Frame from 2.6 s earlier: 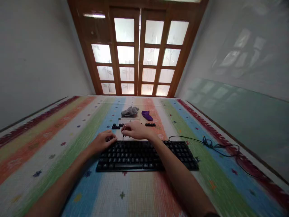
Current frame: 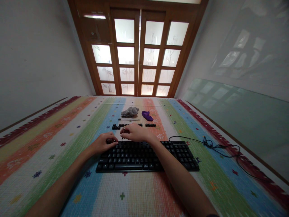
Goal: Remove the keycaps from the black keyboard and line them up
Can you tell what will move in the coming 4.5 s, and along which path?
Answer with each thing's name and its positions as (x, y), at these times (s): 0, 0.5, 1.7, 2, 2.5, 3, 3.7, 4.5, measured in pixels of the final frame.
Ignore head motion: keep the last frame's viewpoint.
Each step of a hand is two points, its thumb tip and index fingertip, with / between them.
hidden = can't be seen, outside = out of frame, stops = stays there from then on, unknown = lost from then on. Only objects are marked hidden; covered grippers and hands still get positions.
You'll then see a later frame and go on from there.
wire keycap puller: (122, 133) (122, 132) (122, 133) (119, 135) (118, 136) (116, 138) (119, 134) (122, 131)
right hand: (122, 136)/(120, 137) (121, 134)/(119, 135) (121, 135)/(119, 138) (118, 139)/(118, 142) (117, 141)/(116, 144) (113, 143)/(115, 144) (116, 134)/(118, 139) (120, 129)/(121, 136)

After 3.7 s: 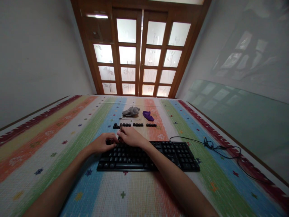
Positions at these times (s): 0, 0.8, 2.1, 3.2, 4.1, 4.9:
wire keycap puller: (120, 133) (123, 131) (118, 126) (120, 125) (121, 125) (133, 120)
black keycap: hidden (121, 137) (111, 130) (113, 130) (114, 130) (116, 131)
left hand: (116, 145)/(117, 145) (119, 145)/(118, 143) (115, 131)/(114, 131) (117, 131)/(113, 128) (116, 132)/(114, 128) (118, 133)/(118, 131)
right hand: (117, 133)/(119, 138) (121, 129)/(122, 135) (120, 125)/(118, 125) (121, 124)/(119, 123) (122, 123)/(121, 123) (134, 117)/(132, 119)

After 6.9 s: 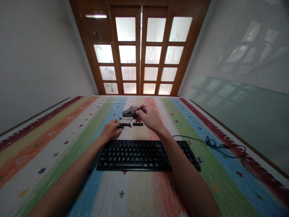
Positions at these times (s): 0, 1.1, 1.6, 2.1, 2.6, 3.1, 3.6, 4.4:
wire keycap puller: (135, 115) (133, 117) (123, 126) (125, 131) (128, 135) (122, 134) (117, 135) (122, 132)
left hand: (121, 129)/(121, 126) (122, 129)/(123, 127) (119, 132)/(120, 131) (119, 137)/(121, 138) (117, 141)/(120, 142) (118, 142)/(121, 142) (118, 142)/(117, 145) (118, 143)/(122, 145)
right hand: (137, 112)/(133, 113) (135, 114)/(132, 115) (123, 126)/(123, 129) (123, 131)/(124, 133) (124, 137)/(125, 139) (120, 137)/(121, 138) (113, 141)/(116, 139) (118, 133)/(121, 136)

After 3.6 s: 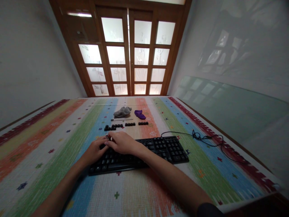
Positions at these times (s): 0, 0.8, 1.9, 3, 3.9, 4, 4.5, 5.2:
wire keycap puller: (109, 137) (114, 134) (113, 131) (116, 130) (117, 129) (117, 129) (118, 129) (122, 125)
black keycap: hidden (114, 142) (107, 139) (106, 137) (113, 137) (113, 137) (114, 136) (113, 133)
left hand: (110, 144)/(110, 147) (111, 145)/(114, 147) (110, 142)/(110, 135) (107, 137)/(107, 137) (115, 138)/(115, 140) (115, 139)/(115, 140) (113, 137)/(115, 139) (114, 134)/(115, 134)
right hand: (105, 143)/(108, 141) (110, 135)/(113, 138) (113, 127)/(113, 130) (115, 126)/(116, 129) (115, 127)/(116, 130) (114, 127)/(116, 130) (115, 126)/(118, 128) (120, 122)/(121, 124)

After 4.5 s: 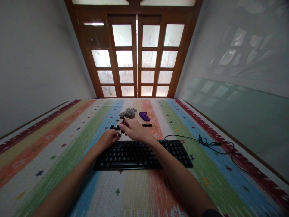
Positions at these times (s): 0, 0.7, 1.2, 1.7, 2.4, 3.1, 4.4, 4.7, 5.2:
wire keycap puller: (122, 128) (126, 125) (126, 125) (126, 126) (126, 127) (123, 133) (125, 136) (127, 136) (119, 138)
black keycap: (118, 135) (118, 132) (119, 132) (122, 129) stops
left hand: (118, 137)/(119, 139) (118, 133)/(120, 134) (120, 133)/(122, 133) (122, 130)/(124, 130) (121, 129)/(123, 129) (119, 141)/(122, 142) (119, 147)/(124, 145) (118, 146)/(124, 146) (118, 144)/(120, 148)
right hand: (120, 125)/(122, 128) (124, 122)/(125, 125) (124, 122)/(126, 124) (124, 122)/(125, 125) (122, 125)/(126, 127) (121, 138)/(123, 138) (122, 142)/(126, 139) (125, 143)/(128, 140) (116, 144)/(118, 143)

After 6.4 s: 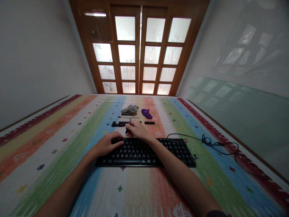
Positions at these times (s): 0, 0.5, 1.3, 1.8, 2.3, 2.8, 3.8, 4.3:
wire keycap puller: (128, 128) (128, 126) (126, 126) (126, 126) (127, 127) (134, 120) (140, 115) (139, 117)
black keycap: (126, 136) (123, 136) (121, 131) (119, 133) (122, 133) (123, 132) (125, 127) (125, 124)
left hand: (123, 142)/(124, 141) (123, 139)/(122, 137) (121, 134)/(118, 130) (118, 134)/(121, 130) (124, 135)/(124, 131) (127, 134)/(126, 132) (127, 130)/(127, 131) (127, 127)/(127, 127)
right hand: (126, 126)/(127, 131) (126, 123)/(128, 128) (125, 122)/(124, 124) (127, 123)/(124, 124) (126, 125)/(125, 128) (134, 117)/(133, 120) (139, 112)/(138, 115) (139, 114)/(137, 117)

